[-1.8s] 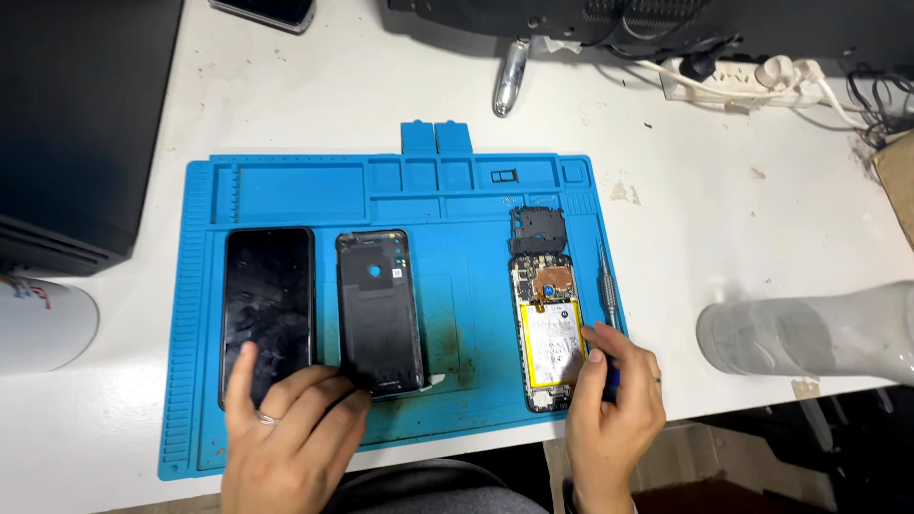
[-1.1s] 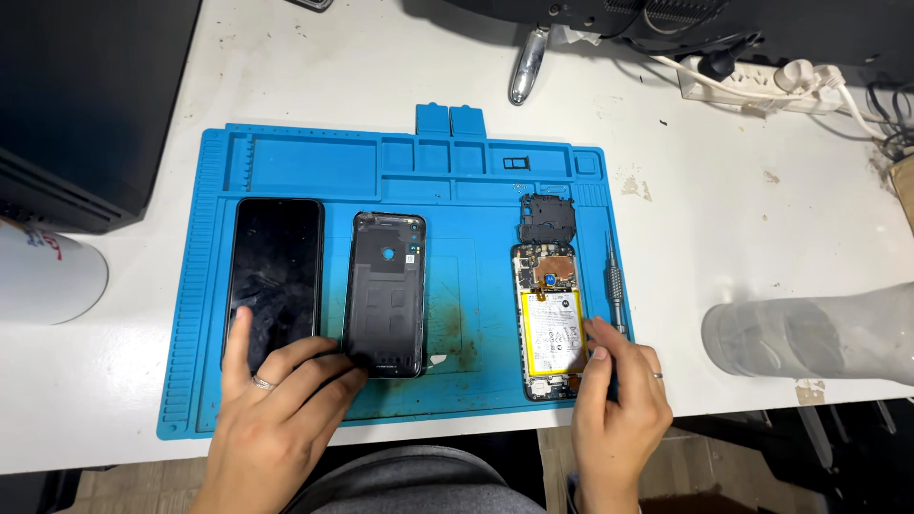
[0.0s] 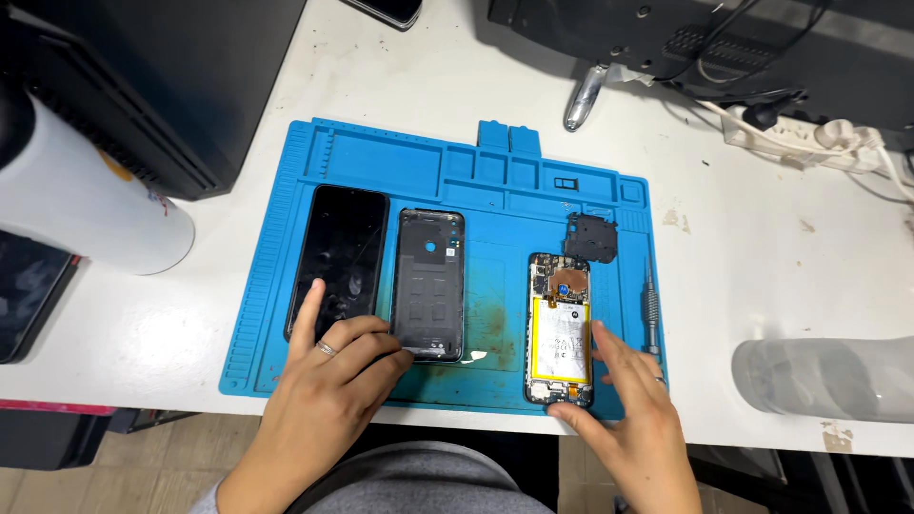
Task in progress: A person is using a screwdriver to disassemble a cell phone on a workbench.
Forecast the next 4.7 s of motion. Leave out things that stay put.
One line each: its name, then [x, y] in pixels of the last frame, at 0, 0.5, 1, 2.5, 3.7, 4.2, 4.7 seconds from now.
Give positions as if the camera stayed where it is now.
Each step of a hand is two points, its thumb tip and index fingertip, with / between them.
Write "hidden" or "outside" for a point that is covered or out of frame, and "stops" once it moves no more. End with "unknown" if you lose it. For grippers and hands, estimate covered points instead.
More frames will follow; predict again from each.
opened phone with yellow-edged battery: [560, 330] [534, 317] [529, 309] stops
left hand: [400, 362]/[405, 360] [398, 364]/[407, 358] [402, 361]/[410, 358] [435, 380]/[429, 363] [480, 402]/[481, 386] [492, 412]/[502, 370] [496, 413]/[504, 367]
right hand: [556, 409]/[595, 327] [524, 395]/[567, 311] [516, 389]/[562, 306] [551, 377]/[556, 364] [546, 385]/[548, 364] [564, 375]/[558, 372] [581, 386]/[555, 375]

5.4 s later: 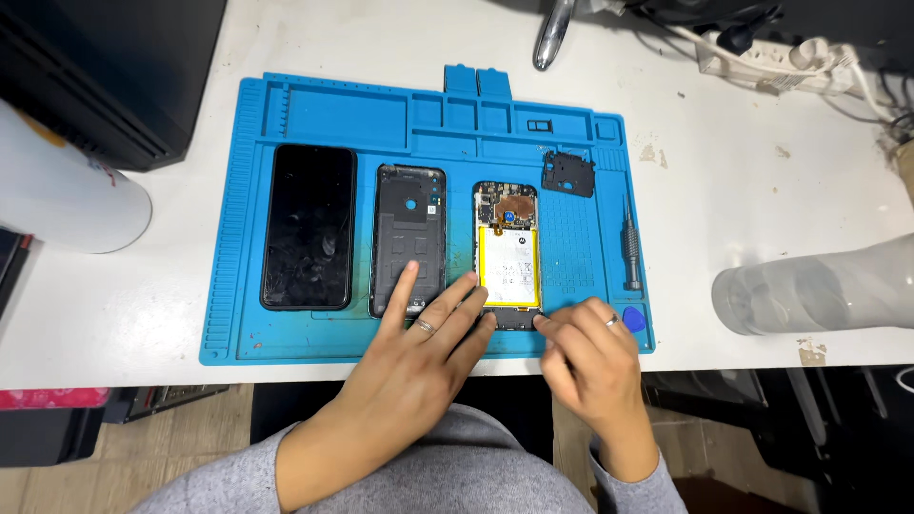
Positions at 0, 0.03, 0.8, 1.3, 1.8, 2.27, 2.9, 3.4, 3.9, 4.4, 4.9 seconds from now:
black square motherboard cover: [568, 174] [568, 174] [568, 174] [568, 174] [569, 181] [568, 180] [549, 190] [555, 186] [554, 195] [605, 174] [605, 170]
left hand: [474, 350]/[492, 321] [470, 350]/[491, 320] [476, 349]/[486, 323] [470, 357]/[491, 327] [471, 356]/[487, 340] [477, 357]/[483, 345] [478, 360]/[484, 348] [465, 301]/[464, 285] [496, 219]/[496, 212] [480, 281]/[473, 282] [468, 325]/[477, 310]
right hand: [555, 333]/[539, 328] [555, 333]/[539, 327] [536, 336]/[516, 317] [531, 341]/[519, 317] [585, 203]/[592, 166] [588, 203]/[588, 182] [564, 212]/[565, 189] [570, 209]/[579, 184] [572, 215]/[572, 185] [622, 197]/[627, 164] [623, 192]/[617, 164]

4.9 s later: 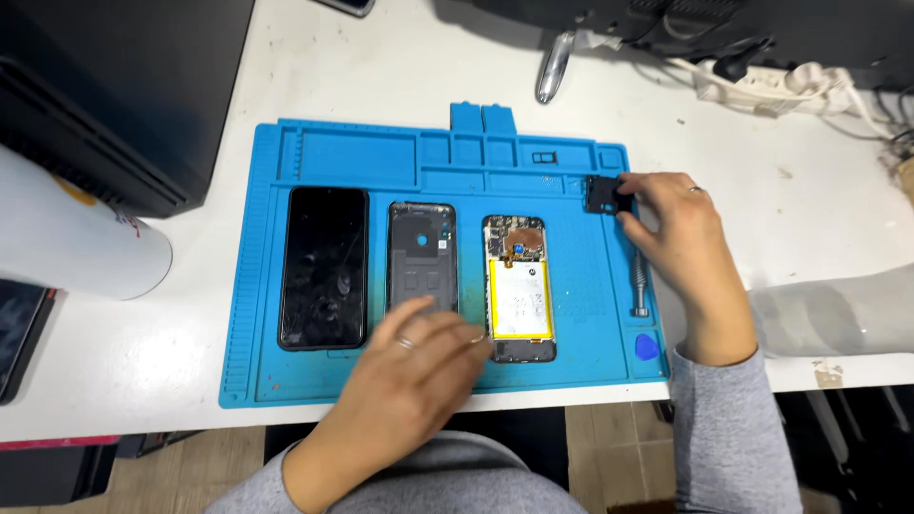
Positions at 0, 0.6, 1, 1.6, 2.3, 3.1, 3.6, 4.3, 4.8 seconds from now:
gray precision screwdriver: [637, 273] [637, 273] [637, 270] [637, 267] [654, 265] [671, 254] [654, 195] [682, 193] [679, 197]
left hand: [480, 362]/[489, 346] [488, 382]/[497, 359] [485, 376]/[494, 361] [487, 394]/[487, 378] [493, 400]/[495, 365] [374, 318]/[379, 272] [548, 193]/[552, 191] [554, 187]/[555, 187] [554, 199]/[556, 196]
right hand: [628, 218]/[621, 191] [534, 372]/[538, 352] [573, 303]/[568, 281] [624, 283]/[655, 297] [652, 282]/[664, 290] [671, 270]/[682, 271] [651, 204]/[660, 196] [668, 199]/[678, 194] [672, 204]/[683, 198]

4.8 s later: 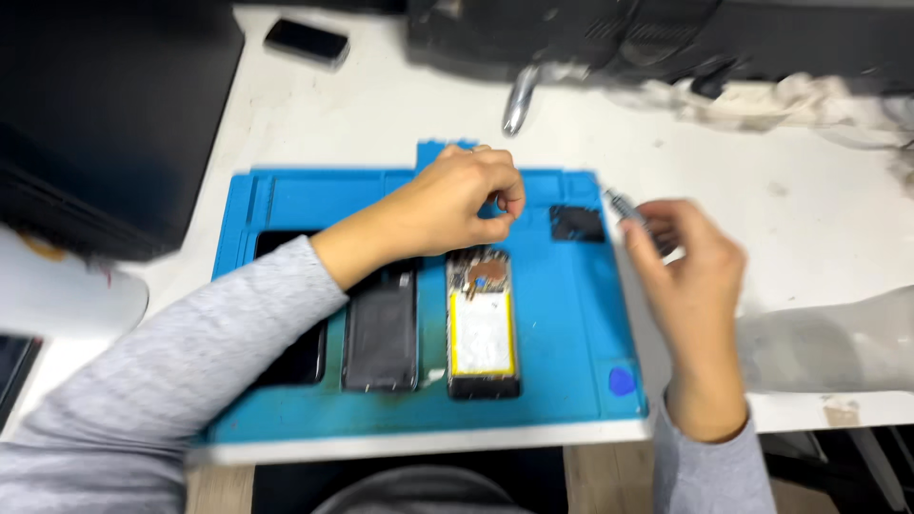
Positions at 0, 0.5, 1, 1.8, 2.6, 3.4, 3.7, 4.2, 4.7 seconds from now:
gray precision screwdriver: [628, 213] [625, 202] [628, 199] [627, 200] [649, 251] [507, 351] [511, 353] [500, 358] [495, 362]
left hand: [506, 220]/[507, 217] [447, 366]/[443, 371] [440, 361]/[440, 372] [446, 359]/[446, 367] [423, 382]/[426, 379] [425, 412]/[434, 390] stops
right hand: [632, 219]/[642, 213] [629, 215]/[641, 212] [634, 212]/[646, 209] [632, 213]/[644, 211] [633, 253]/[649, 238] [519, 350]/[525, 339] [522, 354]/[531, 342] [508, 359]/[515, 345] [502, 367]/[510, 349]

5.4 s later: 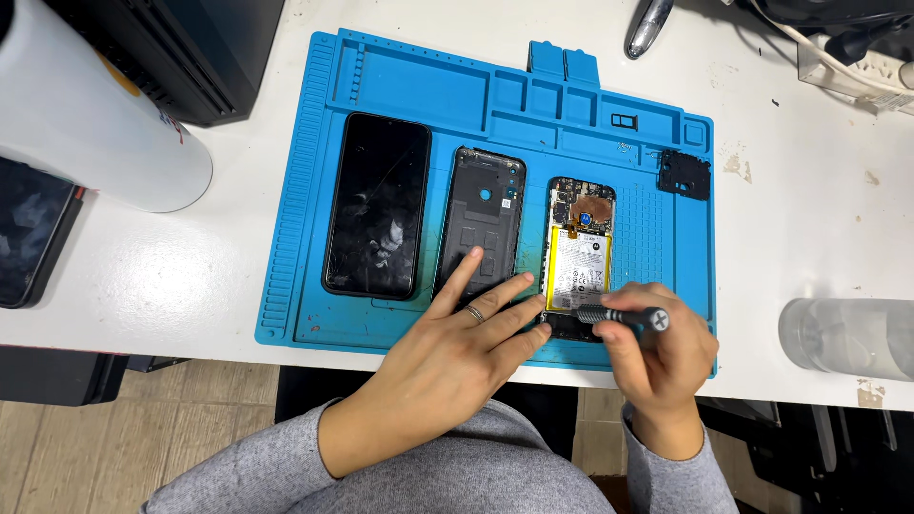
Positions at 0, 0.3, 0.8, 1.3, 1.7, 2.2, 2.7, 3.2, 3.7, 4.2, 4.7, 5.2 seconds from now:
right hand: [604, 328]/[614, 304] [612, 330]/[619, 306] [611, 327]/[618, 306] [611, 327]/[615, 306] [608, 326]/[613, 304] [567, 299]/[573, 306] [581, 298]/[579, 294] [579, 307]/[578, 310] [570, 315]/[572, 318] [587, 313]/[593, 310] [578, 311]/[598, 323] [568, 307]/[576, 311]

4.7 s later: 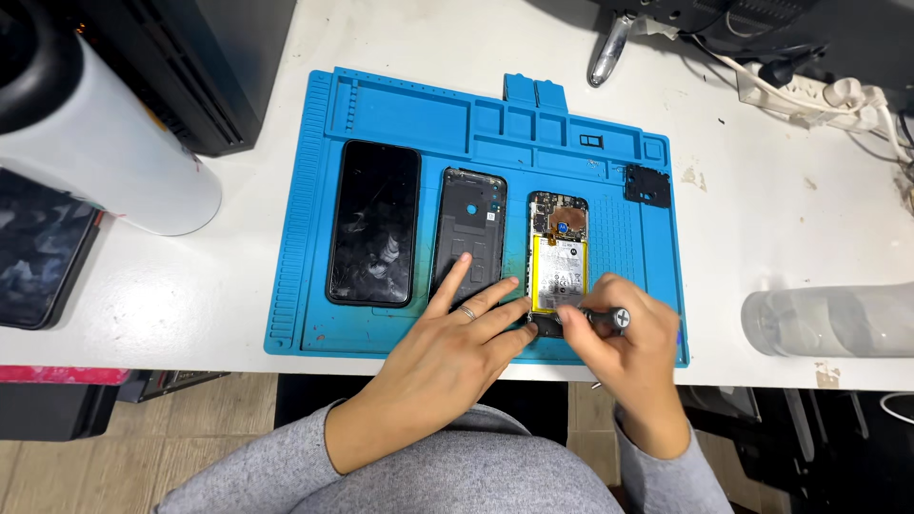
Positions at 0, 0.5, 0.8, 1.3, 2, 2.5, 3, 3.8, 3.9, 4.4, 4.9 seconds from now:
gray precision screwdriver: [586, 317] [570, 309] [574, 301] [578, 300] [571, 316] [576, 310] [586, 302] [577, 315] [572, 316] [577, 315] [591, 322]
right hand: [562, 307]/[580, 317] [552, 304]/[560, 308] [565, 305]/[552, 304] [559, 296]/[553, 295] [565, 318]/[548, 311] [560, 313]/[549, 304] [562, 294]/[568, 298] [571, 320]/[557, 313] [573, 325]/[549, 312] [555, 307]/[566, 310] [556, 300]/[555, 296]

